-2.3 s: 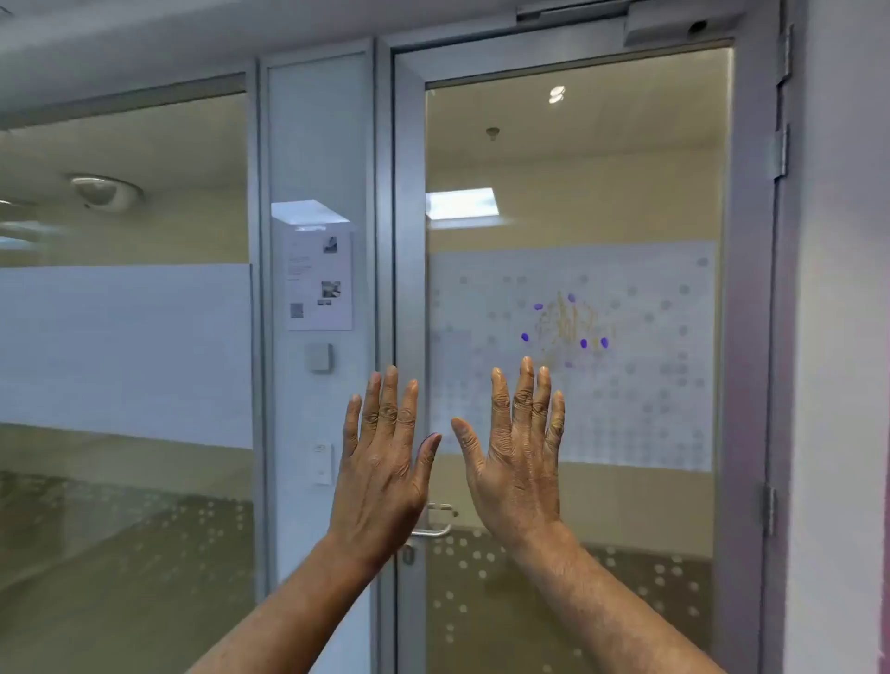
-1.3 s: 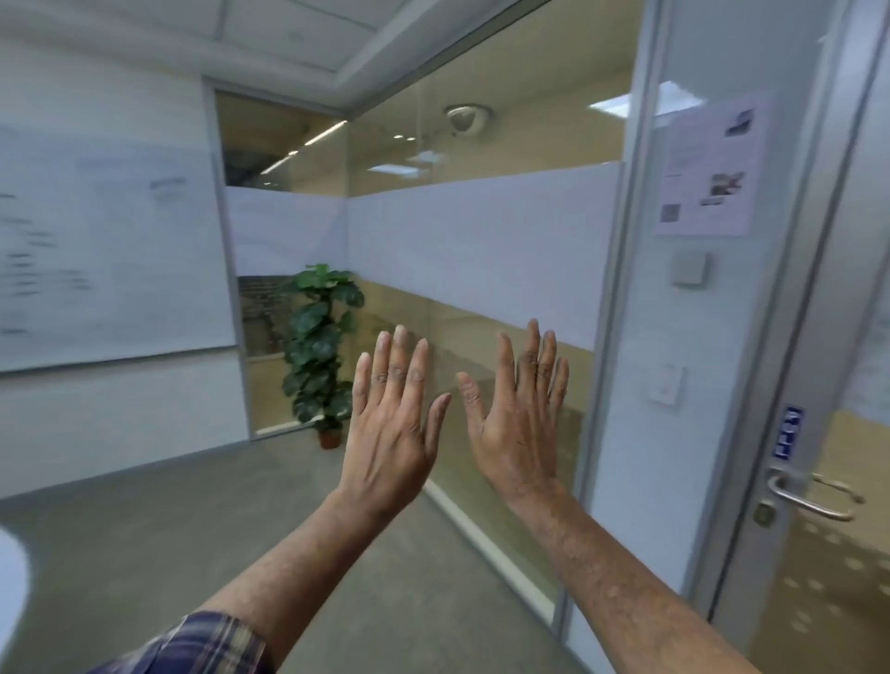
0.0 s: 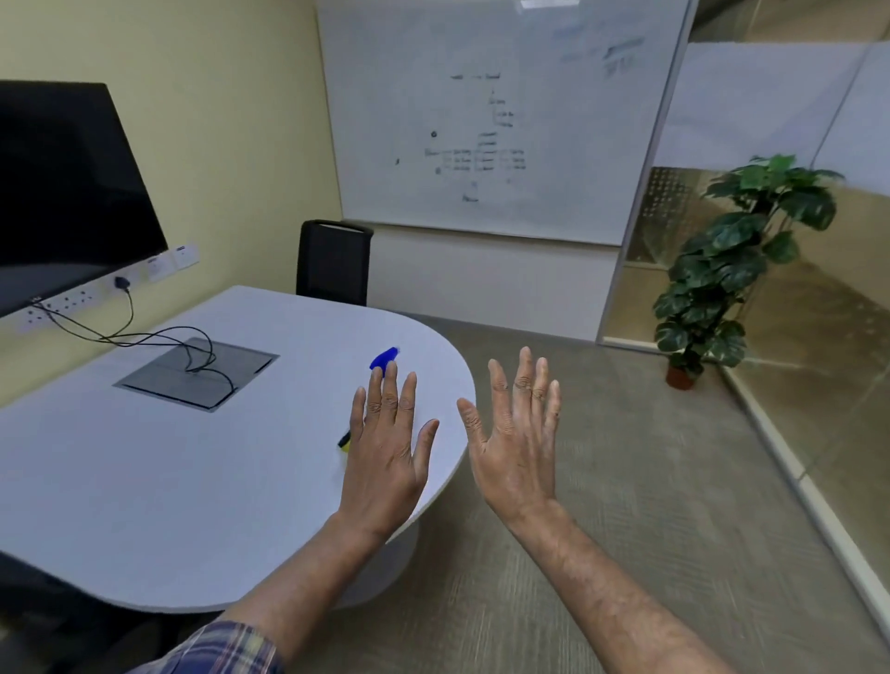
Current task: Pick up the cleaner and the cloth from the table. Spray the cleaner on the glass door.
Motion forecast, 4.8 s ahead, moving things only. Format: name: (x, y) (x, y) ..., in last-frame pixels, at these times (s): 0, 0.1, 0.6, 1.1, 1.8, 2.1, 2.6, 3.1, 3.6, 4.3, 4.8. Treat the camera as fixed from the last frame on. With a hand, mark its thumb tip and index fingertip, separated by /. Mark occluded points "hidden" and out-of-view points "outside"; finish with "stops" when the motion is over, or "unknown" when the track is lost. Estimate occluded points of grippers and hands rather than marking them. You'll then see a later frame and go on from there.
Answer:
clear spray bottle with blue trigger head: (385, 378) (385, 378) (385, 378) (385, 378) (382, 389) (383, 390) (379, 388) (381, 364) (416, 327) (752, 436) outside
left hand: (428, 419)/(407, 370) (418, 410)/(397, 365) (371, 391)/(354, 361) (353, 392)/(356, 379) (374, 397)/(376, 387) (375, 400)/(375, 384) (373, 399)/(375, 389) (368, 373)/(372, 359) (403, 343)/(405, 317) (722, 472)/(738, 438) outside
right hand: (466, 399)/(500, 359) (462, 391)/(490, 355) (406, 376)/(425, 351) (379, 389)/(400, 374) (384, 402)/(386, 386) (380, 401)/(388, 391) (368, 379)/(383, 391) (374, 373)/(384, 359) (403, 339)/(414, 330) (730, 466)/(752, 427) outside

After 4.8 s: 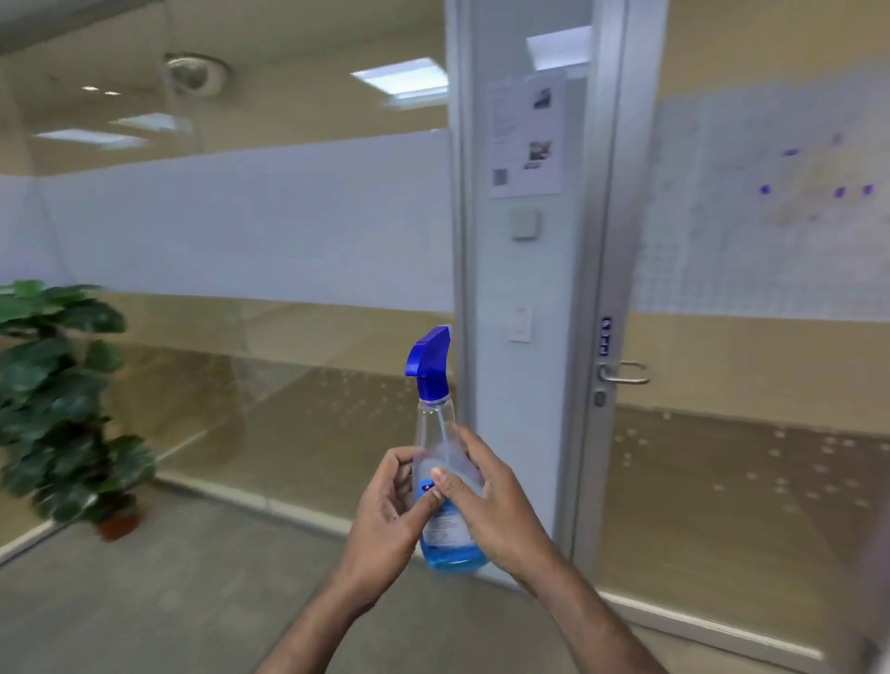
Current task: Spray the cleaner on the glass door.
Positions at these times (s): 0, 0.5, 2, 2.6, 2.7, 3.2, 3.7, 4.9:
clear spray bottle with blue trigger head: (441, 452) (656, 364) (830, 275) (865, 257) (865, 254) (868, 235) (856, 196) (776, 256)
left hand: (444, 489)/(432, 466) (656, 383)/(643, 371) (833, 286)/(813, 263) (729, 199)/(713, 180) (720, 192)/(706, 174) (713, 185)/(702, 166) stops
right hand: (437, 467)/(448, 417) (640, 363)/(667, 330) (825, 236)/(834, 228) (865, 215)/(874, 203) (865, 211)/(876, 202) (876, 189)/(885, 187) (858, 149)/(867, 144) (758, 220)/(760, 216)

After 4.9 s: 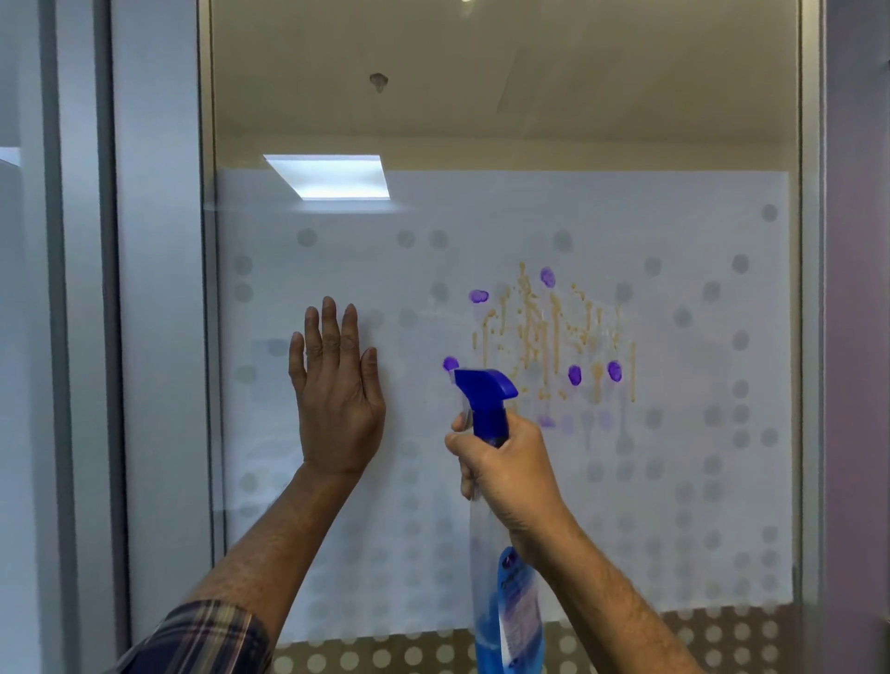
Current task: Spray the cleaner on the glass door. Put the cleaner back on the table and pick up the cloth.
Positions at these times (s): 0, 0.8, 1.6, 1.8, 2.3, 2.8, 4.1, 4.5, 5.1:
clear spray bottle with blue trigger head: (498, 535) (569, 570) (615, 531) (624, 578) outside hidden hidden hidden hidden
left hand: (360, 350)/(338, 307) (364, 347)/(339, 305) (367, 355)/(345, 311) (416, 403)/(412, 371) outside/(582, 672) unknown
right hand: (452, 434)/(455, 422) (542, 464)/(548, 452) (593, 416)/(605, 396) (590, 453)/(603, 431) (544, 534)/(571, 515) unknown

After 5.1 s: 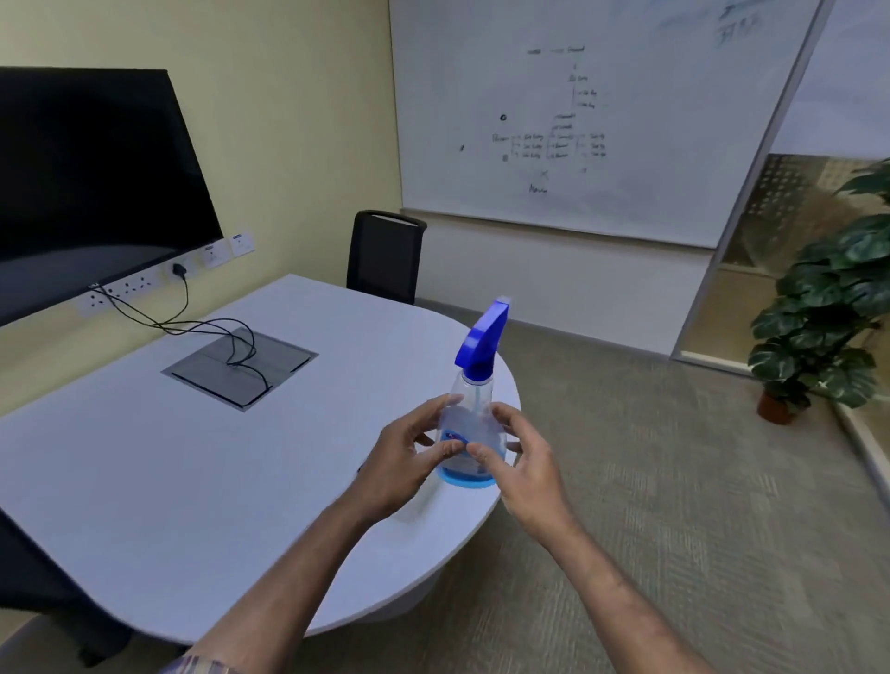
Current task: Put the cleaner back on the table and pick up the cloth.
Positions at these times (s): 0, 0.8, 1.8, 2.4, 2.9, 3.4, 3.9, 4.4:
clear spray bottle with blue trigger head: (473, 403) (449, 377) (451, 412) stops
left hand: (462, 435)/(461, 390) (421, 370)/(422, 352) (424, 404)/(426, 388) (399, 414)/(400, 405) (385, 446)/(389, 433) (382, 448)/(387, 440) (381, 451)/(386, 435) (384, 458)/(382, 441)
right hand: (471, 440)/(489, 402) (430, 375)/(442, 361) (432, 408)/(442, 394) (417, 426)/(431, 414) (398, 472)/(411, 455) (411, 482)/(418, 465) (414, 473)/(417, 469) (410, 472)/(406, 460)

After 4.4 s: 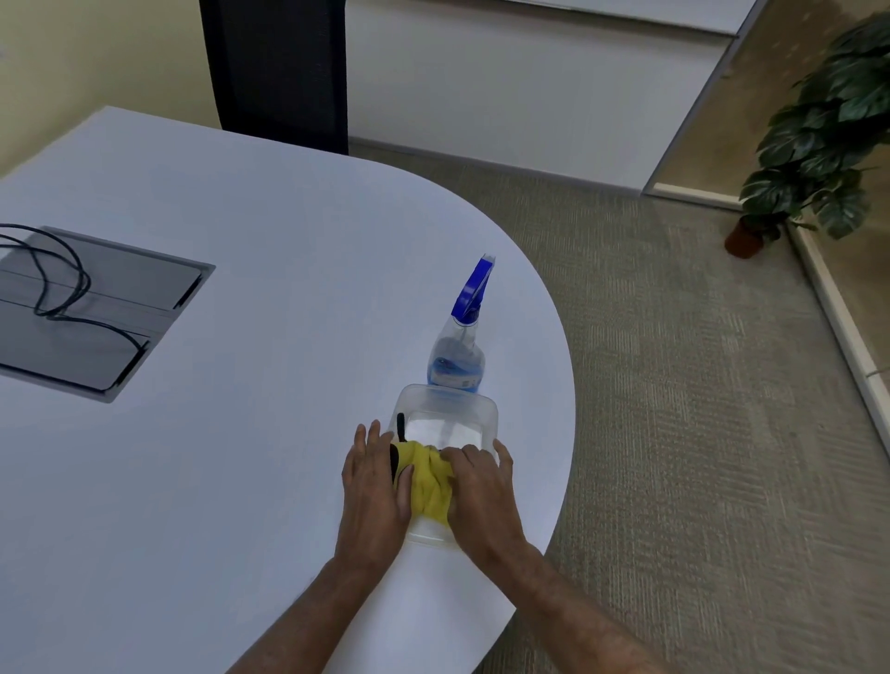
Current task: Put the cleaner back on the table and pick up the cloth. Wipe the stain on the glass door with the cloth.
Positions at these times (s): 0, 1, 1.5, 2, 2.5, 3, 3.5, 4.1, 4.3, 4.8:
yellow cloth with black trim: (428, 481) (430, 470) (469, 462) outside hidden hidden hidden hidden hidden hidden
left hand: (403, 468)/(388, 435) (397, 468)/(393, 433) (396, 425)/(398, 408) (881, 550)/outside unknown
right hand: (454, 485)/(442, 466) (470, 473)/(460, 455) (525, 450)/(537, 427) outside unknown

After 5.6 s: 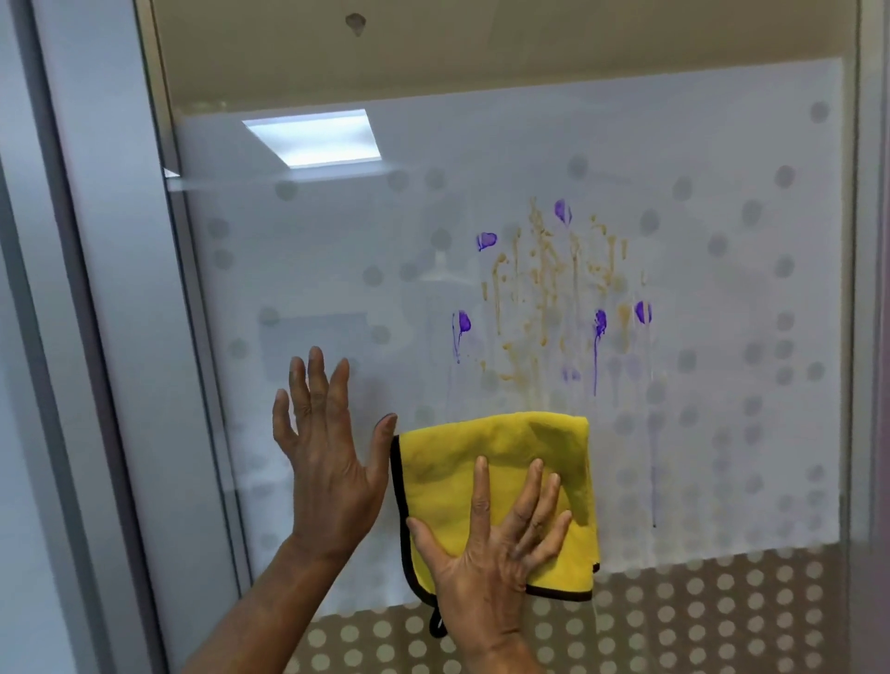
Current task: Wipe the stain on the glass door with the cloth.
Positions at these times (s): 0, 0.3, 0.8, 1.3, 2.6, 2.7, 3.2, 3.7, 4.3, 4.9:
yellow cloth with black trim: (495, 506) (503, 500) (481, 454) (512, 498) (492, 299) (478, 323) (554, 444) (654, 334) (466, 243) (620, 416)
left hand: (383, 411)/(335, 359) (363, 386)/(323, 340) (351, 383)/(319, 339) (353, 378)/(318, 336) (351, 381)/(318, 336) (348, 381)/(317, 336) (373, 384)/(322, 338) stops
right hand: (411, 516)/(481, 454) (439, 483)/(471, 435) (426, 429)/(445, 382) (454, 488)/(472, 441) (425, 289)/(437, 240) (410, 320)/(421, 269) (507, 464)/(509, 399) (617, 284)/(646, 258) (397, 244)/(400, 195) (581, 413)/(596, 354)

